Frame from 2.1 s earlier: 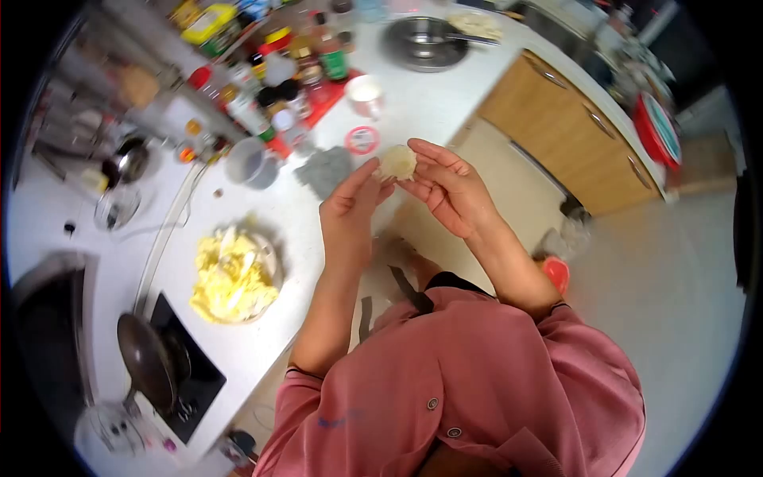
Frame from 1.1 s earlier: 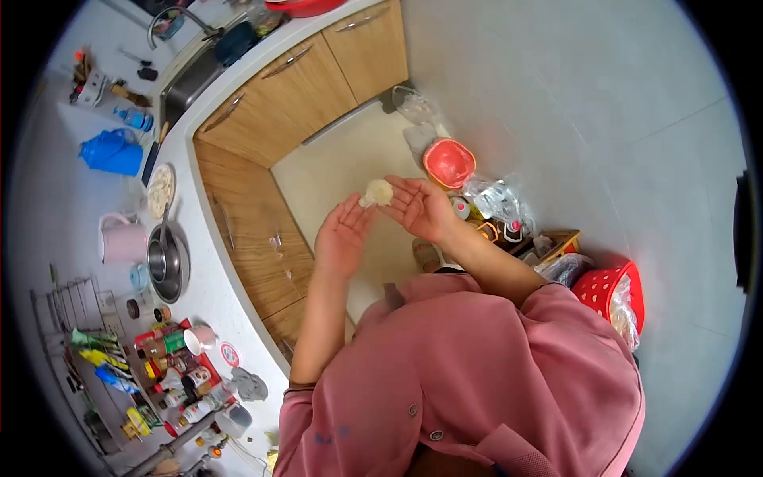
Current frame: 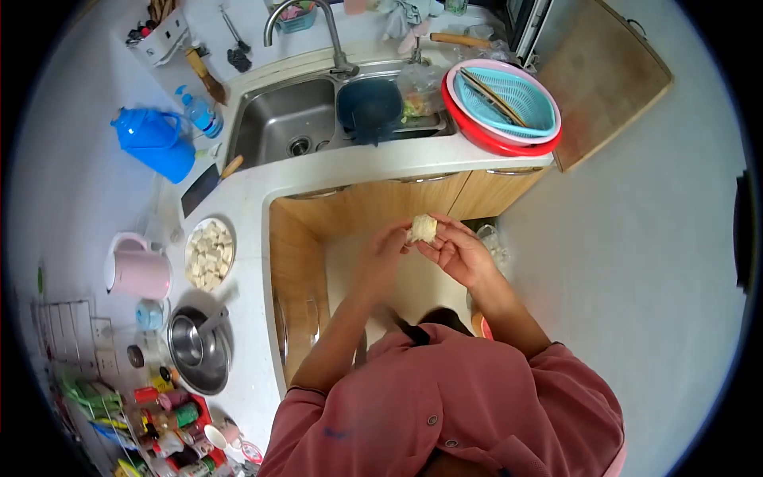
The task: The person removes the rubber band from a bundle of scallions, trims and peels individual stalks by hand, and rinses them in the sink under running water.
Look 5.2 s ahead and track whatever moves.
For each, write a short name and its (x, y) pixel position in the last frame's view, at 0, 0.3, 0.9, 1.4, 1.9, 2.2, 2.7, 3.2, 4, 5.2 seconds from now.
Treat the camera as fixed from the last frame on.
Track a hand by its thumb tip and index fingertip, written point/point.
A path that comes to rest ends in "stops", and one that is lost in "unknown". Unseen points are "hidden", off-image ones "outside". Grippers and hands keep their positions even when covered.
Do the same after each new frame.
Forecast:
pale cabbage core: (423, 228) (436, 152) (475, 23) (431, 52) hidden hidden hidden hidden hidden hidden
left hand: (401, 232)/(409, 225) (397, 163)/(403, 158) (432, 95)/(435, 90) (413, 94)/(416, 88) (409, 96)/(410, 86) (359, 119)/(359, 103) (284, 228)/(273, 213) (281, 362)/(269, 362) outside outside
right hand: (441, 226)/(431, 214) (450, 151)/(439, 139) (488, 22)/(478, 16) (430, 46)/(423, 49) (412, 44)/(423, 38) (350, 66)/(361, 57) (263, 196)/(270, 186) (271, 347)/(263, 353) outside outside

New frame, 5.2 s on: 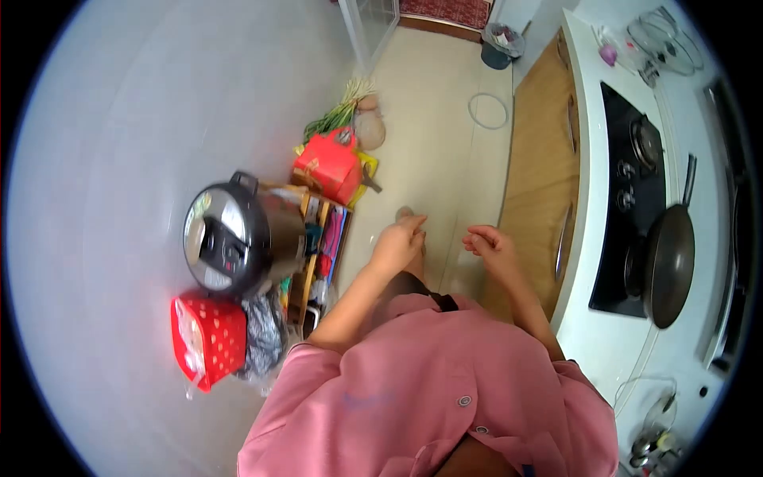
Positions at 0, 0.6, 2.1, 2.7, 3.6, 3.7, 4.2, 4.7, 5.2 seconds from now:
scallion bundle with red band: (337, 117) (337, 117) (353, 106) (360, 109) (371, 113) (372, 111) (365, 108) (368, 106) (361, 104)
left hand: (421, 232)/(423, 215) (399, 86)/(400, 82) (361, 96)/(358, 96) (367, 98)/(365, 98) (371, 96)/(370, 100) (373, 97)/(372, 99) (367, 94)/(365, 97) (381, 99)/(381, 103) (364, 95)/(362, 97)
right hand: (474, 236)/(469, 229) (444, 65)/(439, 67) (380, 93)/(379, 97) (370, 95)/(370, 98) (380, 95)/(377, 97) (385, 91)/(380, 93) (377, 90)/(378, 92) stops

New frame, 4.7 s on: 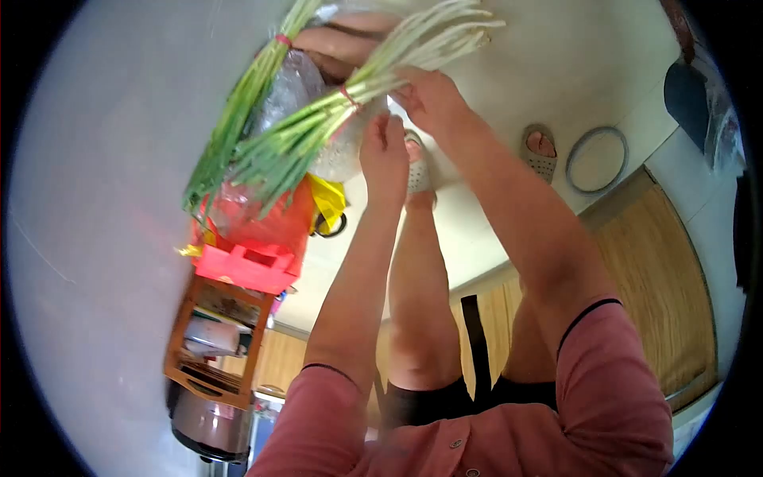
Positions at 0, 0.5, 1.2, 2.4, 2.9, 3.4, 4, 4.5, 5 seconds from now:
scallion bundle with red band: (349, 97) (330, 77) (279, 81) (304, 84) (304, 83) (309, 68) (328, 48) (331, 46) (331, 56)
left hand: (393, 122)/(392, 115) (339, 73)/(336, 66) (297, 79)/(277, 65) (319, 81)/(305, 70) (320, 75)/(305, 64) (326, 66)/(314, 57) (365, 43)/(354, 39) (339, 59)/(347, 52) (350, 64)/(343, 55)
right hand: (399, 70)/(397, 65) (395, 83)/(389, 92) (349, 37)/(319, 27) (345, 52)/(338, 46) (359, 44)/(354, 39) (371, 58)/(355, 39) (392, 53)/(368, 31) (379, 37)/(372, 33) (363, 38)/(359, 35)

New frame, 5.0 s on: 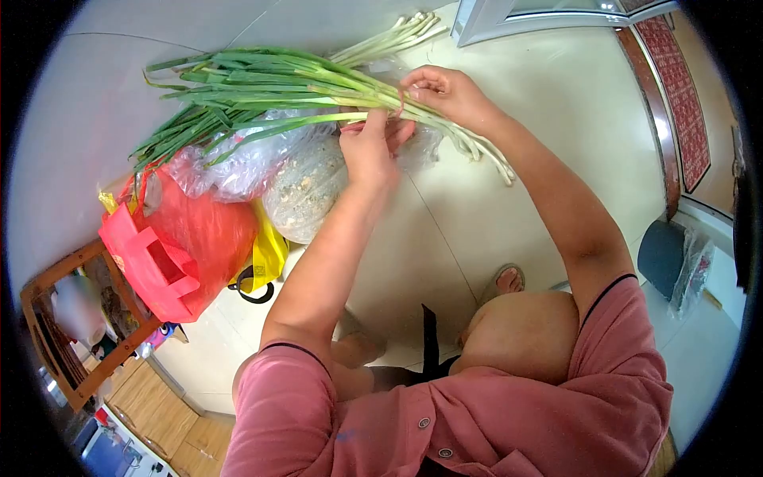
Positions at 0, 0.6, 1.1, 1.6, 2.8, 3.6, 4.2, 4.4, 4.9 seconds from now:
scallion bundle with red band: (372, 93) (373, 94) (382, 86) (381, 88) (381, 92) (362, 98) (358, 106) stops
left hand: (386, 108)/(383, 98) (386, 102)/(384, 101) (388, 104)/(390, 109) (386, 102)/(388, 112) (386, 100)/(385, 92) (359, 102)/(358, 95) (353, 110)/(349, 98) (365, 112)/(352, 101) (353, 114)/(351, 104)
right hand: (411, 93)/(407, 91) (413, 99)/(413, 100) (417, 97)/(410, 99) (407, 118)/(399, 105) (409, 95)/(404, 95) (424, 111)/(427, 103) (403, 110)/(405, 103) (400, 112)/(402, 105) (404, 106)/(405, 100)

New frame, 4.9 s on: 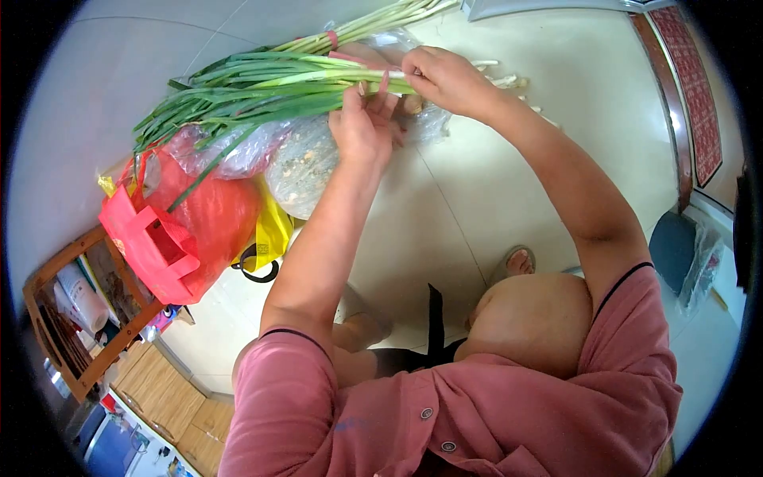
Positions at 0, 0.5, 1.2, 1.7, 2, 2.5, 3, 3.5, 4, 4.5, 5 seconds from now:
scallion bundle with red band: (361, 81) (361, 76) (363, 76) (367, 76) (358, 88) (351, 74) (342, 99) (338, 103) (339, 104) (343, 114) (346, 113)
left hand: (359, 85)/(356, 75) (360, 74)/(343, 65) (362, 76)/(363, 75) (357, 81)/(358, 76) (350, 80)/(354, 78) (341, 84)/(352, 74) (315, 122)/(318, 98) (323, 121)/(318, 111) (335, 116)/(329, 103) (343, 118)/(336, 110) (342, 114)/(337, 103)
right hand: (412, 76)/(413, 70) (403, 86)/(401, 74) (408, 72)/(408, 63) (411, 76)/(405, 60) (402, 98)/(391, 77) (403, 81)/(389, 53) (392, 97)/(379, 70) (389, 93)/(383, 83) (376, 90)/(373, 82) (384, 101)/(371, 94) (390, 90)/(383, 84)

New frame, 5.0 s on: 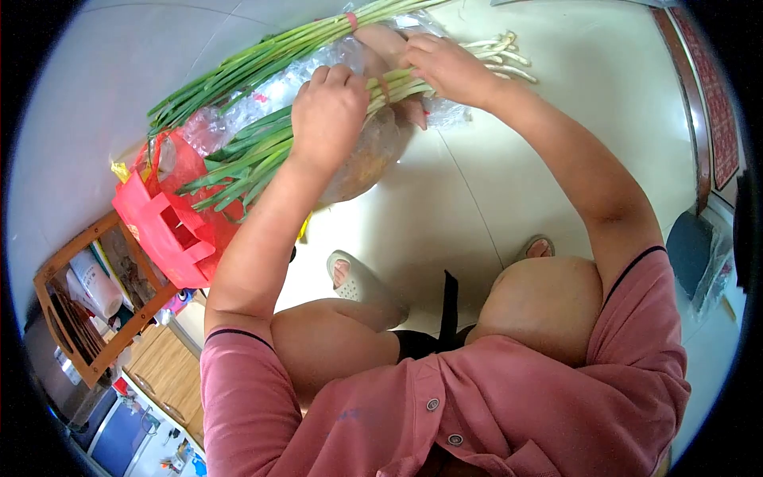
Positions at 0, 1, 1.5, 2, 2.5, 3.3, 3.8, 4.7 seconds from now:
scallion bundle with red band: (368, 94) (372, 102) (371, 101) (352, 87) (351, 87) (362, 80) stops
slimmer scallion bundle with red band: (320, 32) (320, 32) (320, 32) (320, 32) (318, 28) (304, 48) (332, 106) (339, 115)
single thin scallion stalk: hidden hidden hidden hidden hidden hidden (345, 100) (414, 70)
left hand: (363, 95)/(358, 85) (368, 107)/(355, 97) (355, 115)/(355, 101) (288, 108)/(285, 93) (302, 51)/(322, 35) (295, 60)/(294, 39) (339, 135)/(342, 115) (348, 119)/(336, 96)
right hand: (413, 72)/(405, 66) (420, 78)/(412, 70) (415, 78)/(405, 69) (417, 66)/(407, 54) (415, 70)/(401, 59) (457, 11)/outside (424, 83)/(410, 69) (475, 40)/(471, 34)

